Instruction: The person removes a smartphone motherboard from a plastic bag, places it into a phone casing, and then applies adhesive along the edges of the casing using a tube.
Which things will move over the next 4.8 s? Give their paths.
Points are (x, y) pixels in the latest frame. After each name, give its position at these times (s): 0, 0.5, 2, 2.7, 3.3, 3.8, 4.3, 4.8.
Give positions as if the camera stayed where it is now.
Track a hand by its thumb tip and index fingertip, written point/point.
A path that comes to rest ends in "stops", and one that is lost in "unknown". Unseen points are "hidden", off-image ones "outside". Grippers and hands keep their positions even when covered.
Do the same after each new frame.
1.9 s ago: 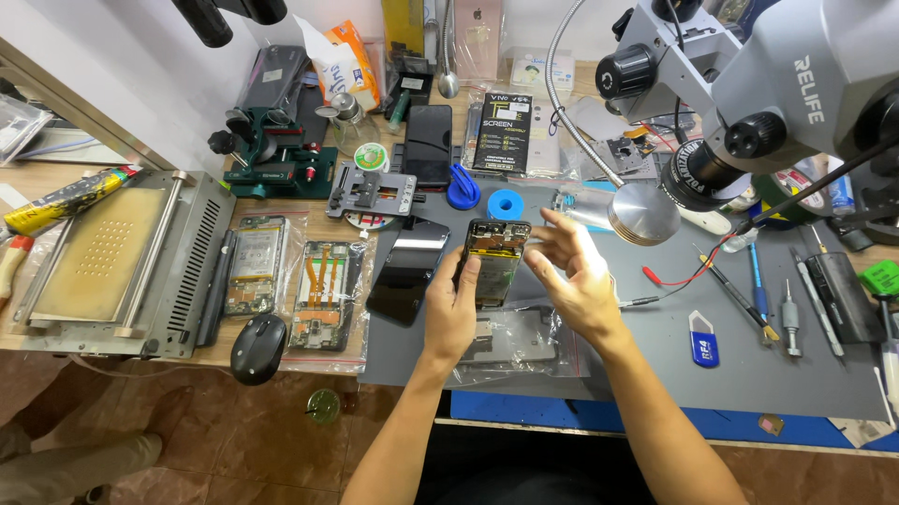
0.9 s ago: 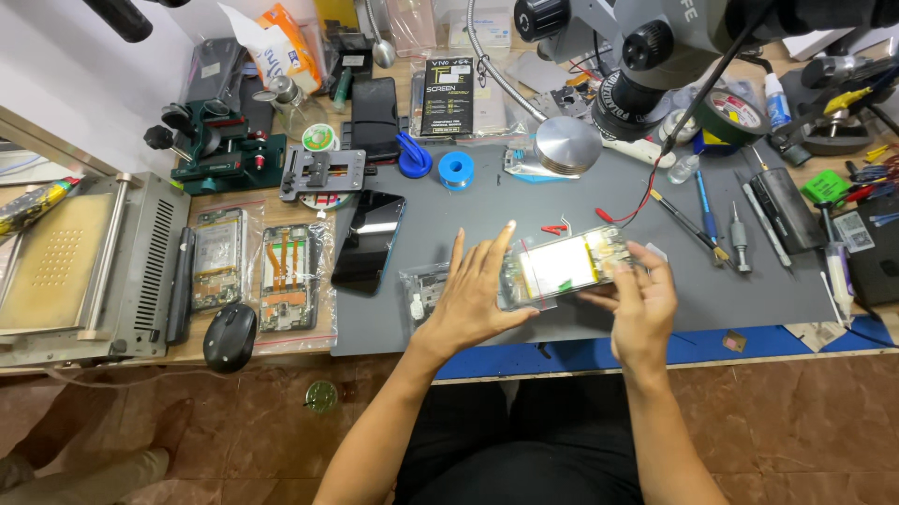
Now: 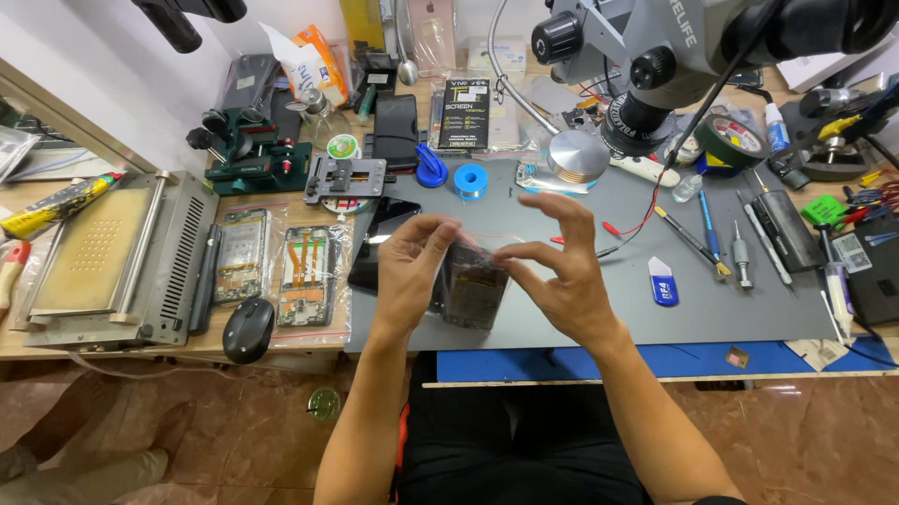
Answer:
open phone chassis with battery and circuit board: (475, 288) (465, 289) (211, 274) (76, 269) stops
clear zip bag with red seal: (473, 278) (463, 282) (199, 263) (82, 265) stops
left hand: (455, 226)/(461, 221) (421, 239)/(429, 241) (199, 386)/(185, 371) (138, 407)/(124, 396) (422, 312)/(424, 301) (395, 274)/(395, 265) (397, 265)/(362, 243) (410, 264)/(370, 237)
right hand: (501, 256)/(495, 250) (511, 240)/(511, 246) (183, 288)/(220, 231) (78, 255)/(106, 228) (445, 280)/(434, 274) (442, 293)/(431, 279) (442, 293)/(433, 280) (443, 283)/(436, 267)

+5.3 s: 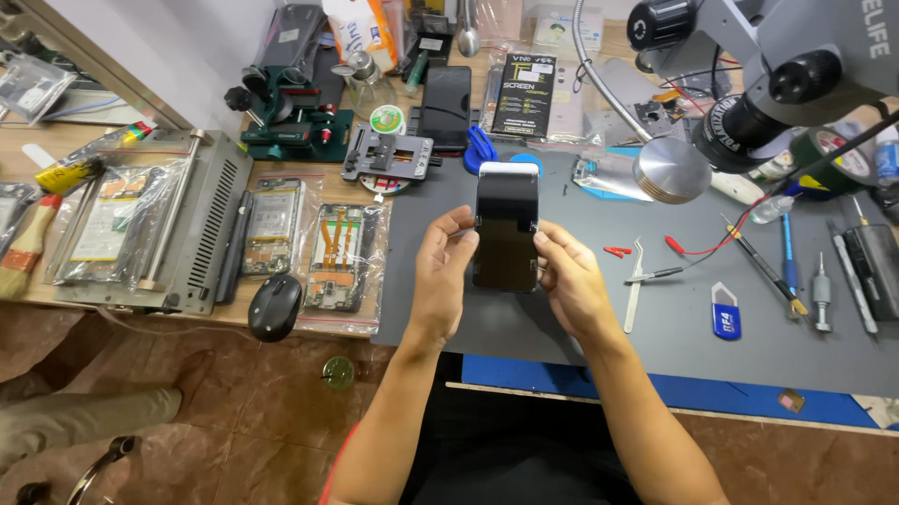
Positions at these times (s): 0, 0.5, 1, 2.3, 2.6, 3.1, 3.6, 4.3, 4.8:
black smartphone with blue edges: (506, 227) (514, 233) (498, 246) (494, 251) (497, 252) (496, 251) (501, 250) (501, 250) (491, 261)
left hand: (471, 236)/(466, 213) (492, 236)/(494, 217) (471, 237)/(481, 236) (465, 243)/(492, 234) (467, 246)/(490, 237) (468, 245)/(491, 237) (478, 253)/(500, 233) (474, 257)/(489, 233) (481, 261)/(488, 231)
right hand: (544, 239)/(526, 222) (545, 242)/(530, 225) (528, 254)/(513, 236) (523, 261)/(514, 237) (533, 259)/(527, 237) (532, 261)/(523, 237) (540, 258)/(528, 239) (552, 254)/(534, 235) (537, 273)/(515, 248)

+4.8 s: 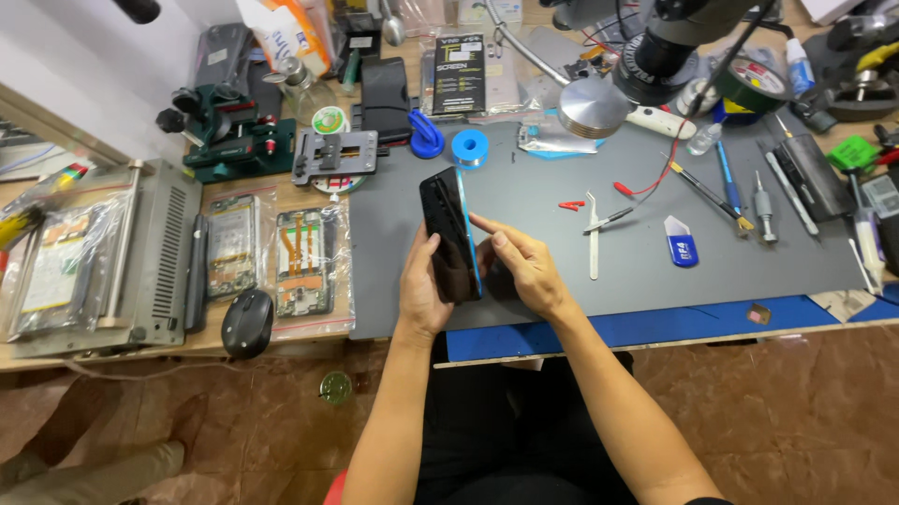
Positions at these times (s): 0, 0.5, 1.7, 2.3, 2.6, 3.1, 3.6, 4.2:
black smartphone with blue edges: (451, 234) (453, 232) (459, 193) (471, 192) (475, 193) (480, 191) (473, 178) (465, 182)
left hand: (441, 235)/(443, 206) (440, 235)/(449, 210) (443, 205)/(429, 165) (461, 208)/(444, 166) (467, 213)/(444, 168) (491, 203)/(443, 166) (479, 185)/(436, 157) (443, 188)/(437, 158)
right hand: (495, 235)/(470, 216) (498, 236)/(474, 212) (493, 255)/(499, 201) (521, 227)/(506, 195) (528, 230)/(512, 200) (535, 228)/(513, 214) (540, 218)/(536, 187) (533, 224)/(524, 207)

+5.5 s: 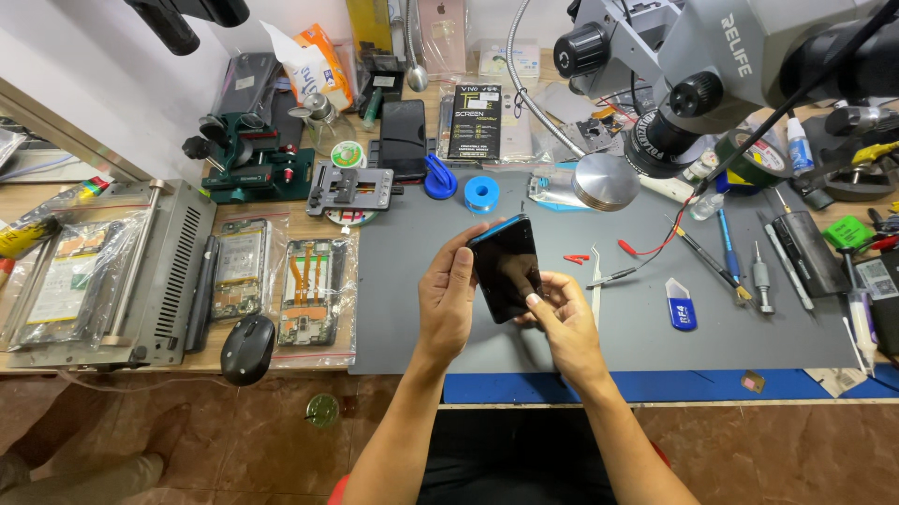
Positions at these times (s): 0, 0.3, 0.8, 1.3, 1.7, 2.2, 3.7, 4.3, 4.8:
black smartphone with blue edges: (507, 268) (505, 269) (488, 273) (485, 285) (487, 281) (519, 282) (530, 259) stops
yellow and black adhesive tube: (48, 217) (48, 217) (48, 217) (48, 217) (55, 220) outside (615, 345) (621, 318) (621, 307)
small white tube cap: hidden hidden outside outside outside outside (585, 285) (608, 249) (602, 245)
left hand: (467, 248)/(484, 221) (466, 265)/(472, 235) (441, 262)/(450, 255) (443, 275)/(458, 257) (456, 287)/(463, 260) (481, 281)/(476, 259) (592, 285)/(605, 275) (605, 237)/(610, 228) (596, 246)/(591, 234)
right hand: (531, 296)/(537, 274) (535, 296)/(536, 273) (498, 320)/(515, 260) (204, 297)/(192, 268) (62, 231)/outside outside (615, 336)/(590, 323) (623, 307)/(609, 283) (621, 305)/(612, 279)

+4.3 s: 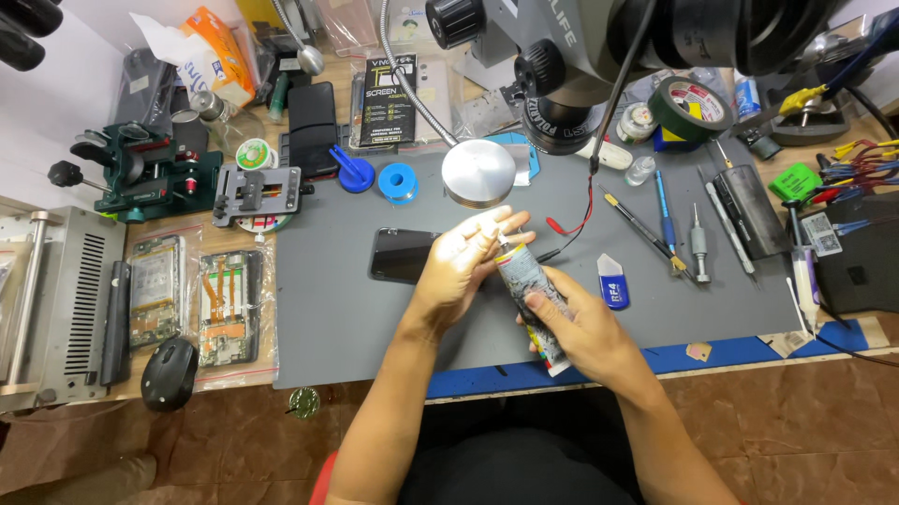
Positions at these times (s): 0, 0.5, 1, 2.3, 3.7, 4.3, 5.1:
black smartphone with blue edges: (419, 257) (419, 257) (419, 257) (441, 294) (434, 298) stops
yellow and black adhesive tube: (534, 304) (528, 295) (545, 297) (607, 277) (578, 260) stops
small white tube cap: (501, 238) (502, 232) hidden (461, 205) stops
left hand: (498, 225)/(512, 211) (501, 231)/(498, 218) (480, 211)/(471, 205) (463, 276)/(457, 263) (466, 294)/(462, 274) stops
right hand: (528, 296)/(521, 269) (521, 296)/(519, 266) (535, 305)/(547, 276) (608, 277)/(602, 250) (572, 250)/(569, 228) (570, 252)/(567, 231) (568, 253)/(561, 233)

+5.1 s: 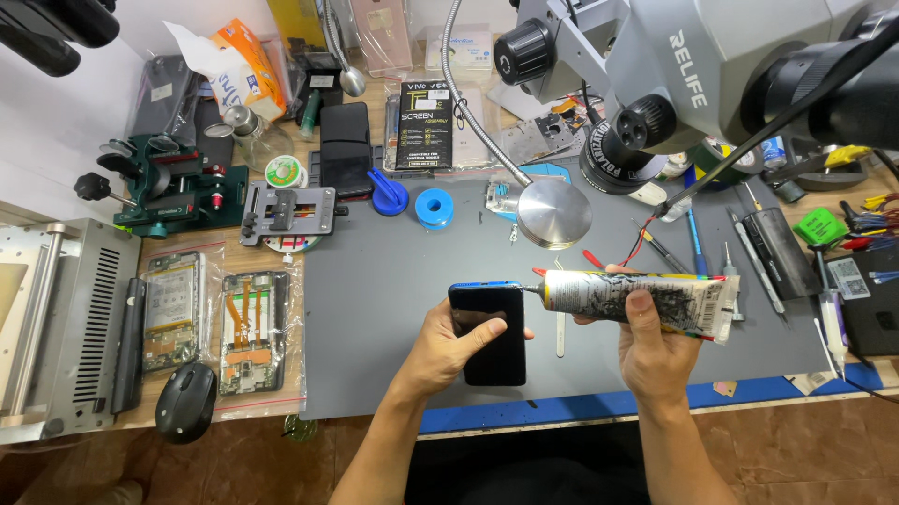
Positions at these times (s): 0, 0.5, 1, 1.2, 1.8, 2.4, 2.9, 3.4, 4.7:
black smartphone with blue edges: (490, 332) (490, 334) (490, 338) (491, 338) (493, 339) (492, 338) (491, 339) (478, 335) (419, 410)
yellow and black adhesive tube: (638, 299) (639, 300) (640, 303) (641, 304) (640, 303) (641, 303) (641, 305) (640, 296) (485, 312)
left hand: (517, 330)/(513, 307) (516, 329)/(511, 309) (517, 334)/(511, 315) (516, 334)/(511, 313) (520, 336)/(515, 317) (520, 336)/(513, 317) (517, 334)/(510, 315) (485, 310)/(486, 296) (459, 391)/(453, 362)
right hand: (634, 292)/(622, 271) (634, 293)/(620, 273) (635, 298)/(623, 273) (636, 295)/(624, 276) (638, 296)/(623, 273) (638, 297)/(627, 271) (636, 299)/(627, 276) (661, 295)/(629, 295) (474, 353)/(463, 333)

